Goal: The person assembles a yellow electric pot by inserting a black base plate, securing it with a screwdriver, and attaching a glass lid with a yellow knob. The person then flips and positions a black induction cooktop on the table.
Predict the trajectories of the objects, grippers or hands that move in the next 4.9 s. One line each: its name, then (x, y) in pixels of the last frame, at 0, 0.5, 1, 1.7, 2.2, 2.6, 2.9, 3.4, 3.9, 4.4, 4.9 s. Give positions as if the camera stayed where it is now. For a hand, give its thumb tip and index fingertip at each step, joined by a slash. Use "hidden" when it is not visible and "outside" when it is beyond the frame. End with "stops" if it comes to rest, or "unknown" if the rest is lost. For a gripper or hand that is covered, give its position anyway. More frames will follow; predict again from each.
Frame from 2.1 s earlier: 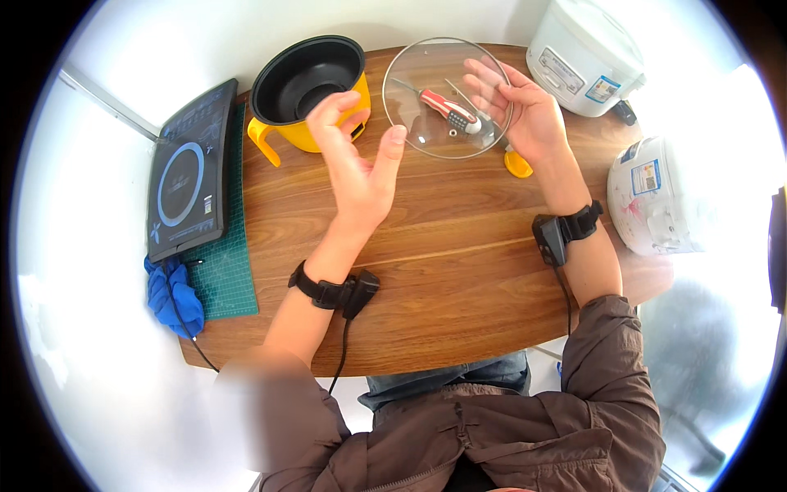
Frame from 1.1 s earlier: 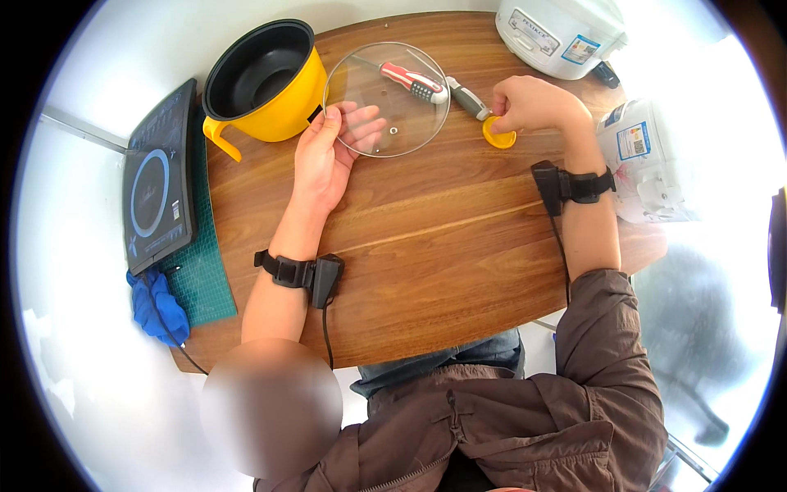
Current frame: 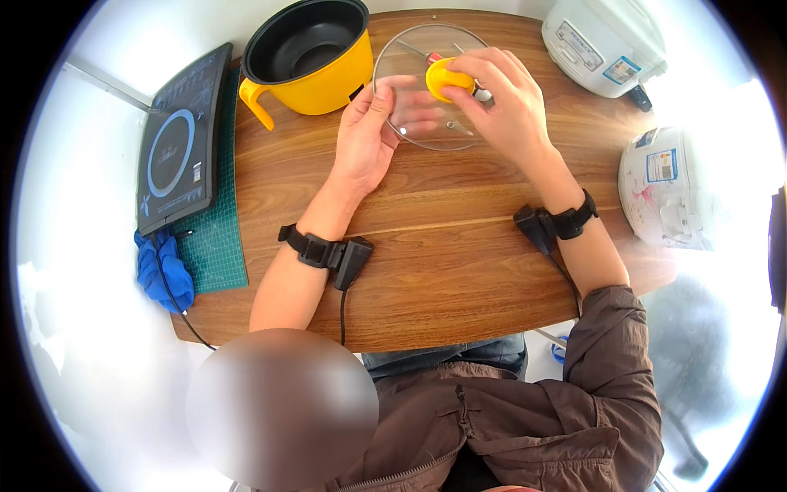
glass lid with metal rim: (438, 87) (430, 88) (462, 57) (432, 87) (428, 86) (419, 87) (421, 88) (419, 84) (417, 79) (424, 79) (428, 81)
yellow lid knob: (449, 80) (439, 74) (473, 57) (430, 89) (425, 88) (417, 87) (419, 88) (417, 84) (413, 78) (420, 79) (422, 80)
small metal screw: hidden hidden hidden hidden hidden hidden hidden (527, 84) (423, 89) (427, 85) (428, 84)
left hand: (380, 84)/(414, 80) (371, 81)/(406, 77) (404, 86)/(381, 54) (406, 96)/(421, 74) (399, 92)/(415, 73) (388, 91)/(406, 72) (389, 91)/(406, 72) (392, 89)/(405, 69) (393, 87)/(403, 64) (396, 86)/(411, 64) (405, 89)/(416, 64)
right hand: (449, 90)/(448, 67) (455, 106)/(430, 68) (494, 60)/(477, 40) (458, 90)/(443, 77) (533, 62)/(525, 51) (536, 124)/(527, 107) (531, 118)/(527, 108) (529, 89)/(533, 86) (432, 92)/(432, 85) (437, 87)/(435, 80) (437, 84)/(434, 78)

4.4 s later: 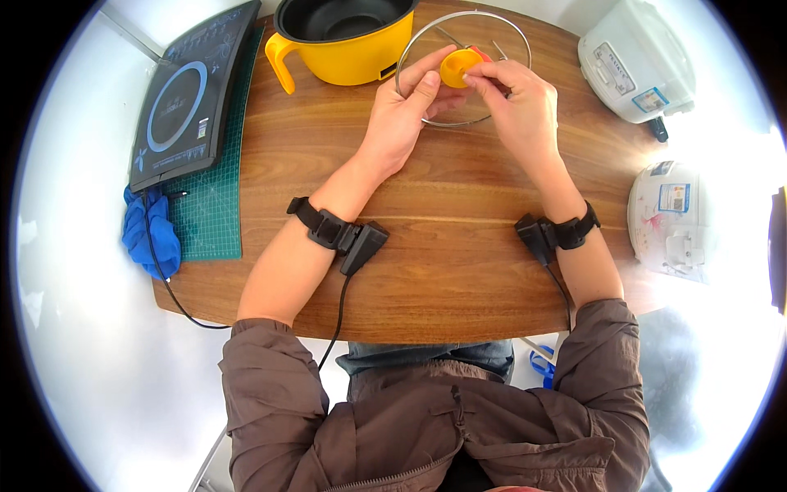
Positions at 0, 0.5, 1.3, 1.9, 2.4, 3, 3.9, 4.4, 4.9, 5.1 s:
glass lid with metal rim: (464, 69) (468, 72) (469, 72) (471, 73) (475, 74) (476, 75) (463, 75) (453, 73) (443, 68) (447, 70)
yellow lid knob: (462, 68) (466, 69) (466, 69) (467, 68) (470, 68) (472, 66) (462, 72) (452, 71) (442, 67) (446, 68)
small metal screw: (465, 76) (466, 75) (466, 75) (469, 73) (473, 73) (471, 73) (464, 73) (456, 72) (445, 68) (450, 70)
stars-and-stripes screwdriver: (483, 55) (483, 55) (483, 55) (483, 55) (483, 55) (483, 55) (483, 55) (483, 55) (484, 71) (485, 77)
left hand: (435, 70)/(452, 51) (445, 75)/(458, 53) (447, 76)/(460, 53) (449, 77)/(466, 55) (454, 79)/(468, 54) (459, 88)/(464, 58) (439, 72)/(456, 58) (427, 69)/(443, 57) (410, 64)/(428, 54) (412, 64)/(431, 54)
right hand: (475, 80)/(474, 73) (476, 77)/(474, 71) (473, 77)/(474, 71) (475, 77)/(478, 70) (477, 76)/(484, 75) (472, 81)/(477, 84) (468, 78)/(463, 91) (528, 52)/(523, 57) (507, 93)/(503, 70) (505, 97)/(501, 72)

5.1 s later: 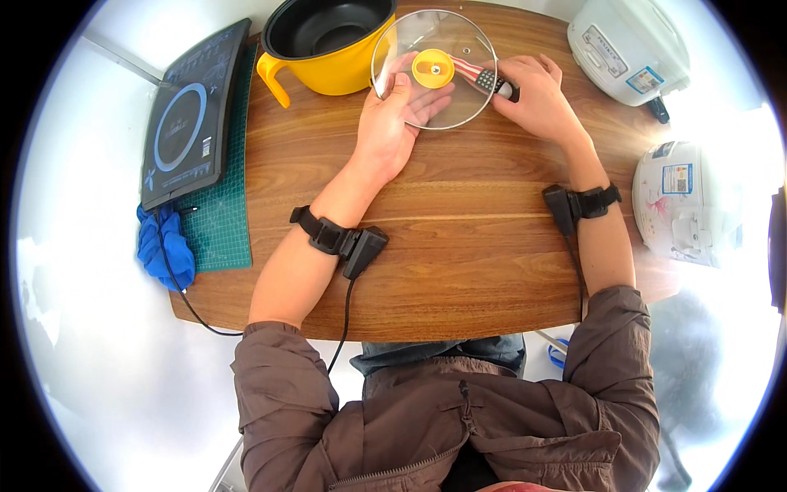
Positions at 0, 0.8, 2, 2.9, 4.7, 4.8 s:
glass lid with metal rim: (434, 70) (431, 72) hidden (432, 73) (391, 40) (389, 37)
yellow lid knob: (433, 69) (430, 71) hidden (429, 73) (384, 40) (383, 37)
small metal screw: (437, 70) (432, 72) hidden (432, 73) (389, 40) (389, 39)
stars-and-stripes screwdriver: (473, 74) (492, 67) (412, 108) (400, 115) (396, 71) (388, 67)
right hand: (496, 91)/(490, 66) (555, 49)/(573, 27) (500, 72)/(511, 49) (471, 90)/(482, 61) (520, 75)/(525, 45) (521, 73)/(526, 44)

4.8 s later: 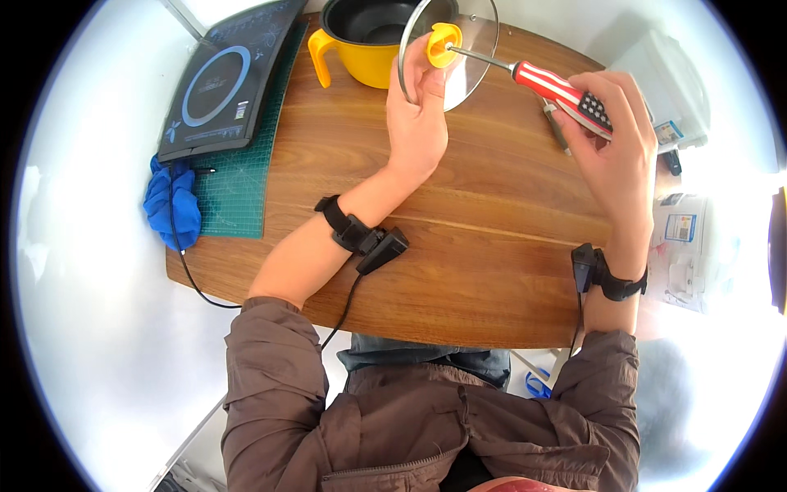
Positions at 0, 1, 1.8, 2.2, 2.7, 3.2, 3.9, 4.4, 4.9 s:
glass lid with metal rim: (449, 46) outside outside outside (429, 8) (431, 7) (433, 16) (440, 18) (447, 15)
yellow lid knob: (444, 44) outside outside outside (419, 4) (426, 4) (425, 12) (433, 14) (440, 9)
small metal screw: (449, 47) outside outside outside (424, 5) (430, 6) (429, 15) (437, 17) (444, 12)
stars-and-stripes screwdriver: (546, 84) (538, 84) (531, 73) (529, 81) (519, 93) (522, 92) (523, 89) (515, 97) (525, 92)
left hand: (441, 68)/(433, 36) (417, 37)/outside (404, 28)/outside (405, 30)/outside (409, 32)/(399, 1) (412, 28)/outside (414, 34)/(410, 2) (421, 35)/(422, 7) (425, 30)/outside
right hand: (564, 107)/(576, 83) (537, 113)/(572, 72) (563, 108)/(574, 78) (529, 129)/(560, 91) (518, 127)/(537, 99) (523, 125)/(550, 80) (544, 107)/(533, 88) (510, 117)/(525, 86) (544, 100)/(526, 93)

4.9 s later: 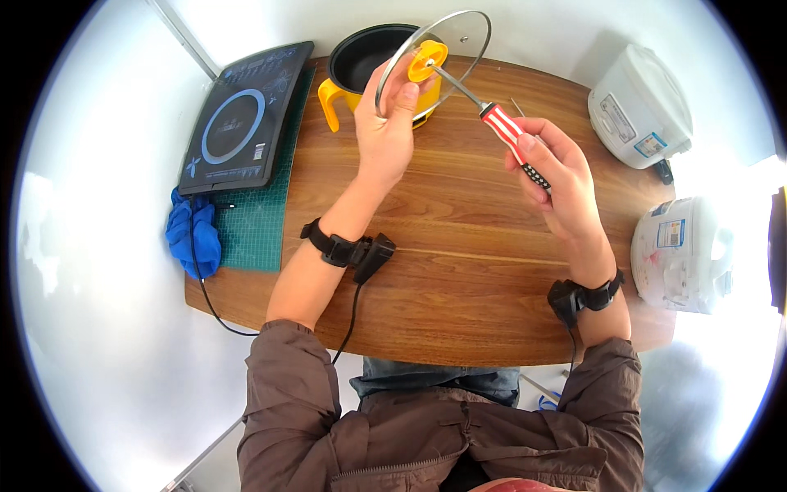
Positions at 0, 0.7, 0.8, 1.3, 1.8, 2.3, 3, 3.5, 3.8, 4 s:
glass lid with metal rim: (433, 65) (434, 65) (434, 63) (437, 71) (444, 78) (442, 76) (442, 72) (442, 78) (441, 74) (406, 53)
yellow lid knob: (427, 60) (428, 60) (427, 59) (429, 65) (436, 71) (435, 71) (432, 65) (430, 68) (431, 67) (405, 51)
small metal screw: (430, 63) (432, 62) (430, 61) (433, 67) (441, 74) (439, 72) (437, 67) (436, 73) (437, 70) (408, 53)
stars-and-stripes screwdriver: (505, 129) (504, 136) (505, 134) (504, 137) (506, 143) (506, 144) (505, 143) (505, 147) (508, 143) (509, 154)
left hand: (415, 81)/(415, 51) (415, 81)/(416, 51) (415, 82)/(415, 52) (421, 84)/(421, 54) (425, 91)/(426, 61) (421, 91)/(425, 60) (422, 90)/(423, 56) (420, 97)/(424, 64) (421, 90)/(420, 56) (393, 74)/(392, 41)
right hand: (521, 135)/(508, 129) (502, 157)/(514, 129) (502, 159)/(515, 130) (502, 148)/(512, 124) (502, 149)/(505, 133) (514, 138)/(499, 135) (515, 134)/(499, 135) (525, 133)/(503, 143) (522, 128)/(502, 137) (515, 148)/(500, 150)

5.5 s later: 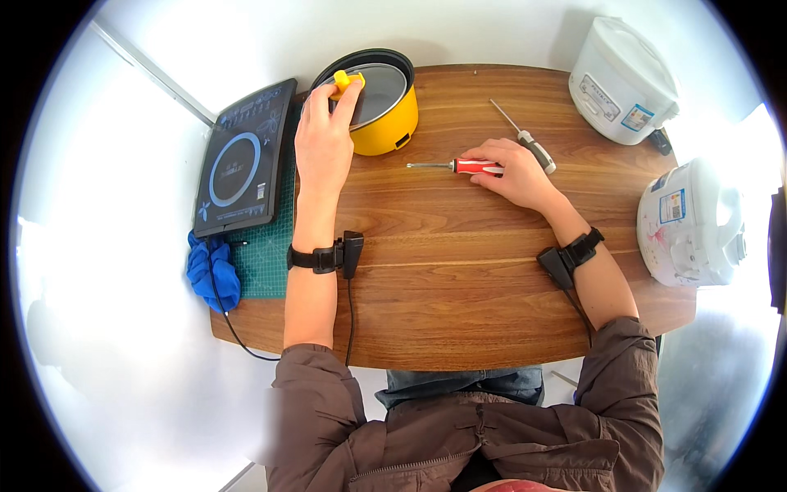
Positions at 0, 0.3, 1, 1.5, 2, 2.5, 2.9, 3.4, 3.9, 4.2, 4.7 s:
yellow electric pot: (373, 103) (373, 103) (373, 103) (373, 103) (373, 103) (360, 97) (348, 93) (394, 76) (422, 72) stops
glass lid with metal rim: (365, 96) (369, 95) (359, 84) (362, 84) (355, 81) (351, 80) (340, 74) (389, 54) (419, 51) stops
yellow lid knob: (347, 84) (353, 80) (352, 74) (354, 73) (347, 70) (342, 69) (331, 65) (386, 43) (418, 39) stops
left hand: (332, 117)/(360, 82) (350, 120)/(364, 84) (385, 110)/(374, 76) (388, 112)/(373, 77) (373, 107)/(361, 75) (370, 106)/(353, 76) (352, 104)/(290, 92) (366, 116)/(343, 78) (374, 132)/(361, 79) (376, 125)/(355, 83) (305, 119)/(317, 123)

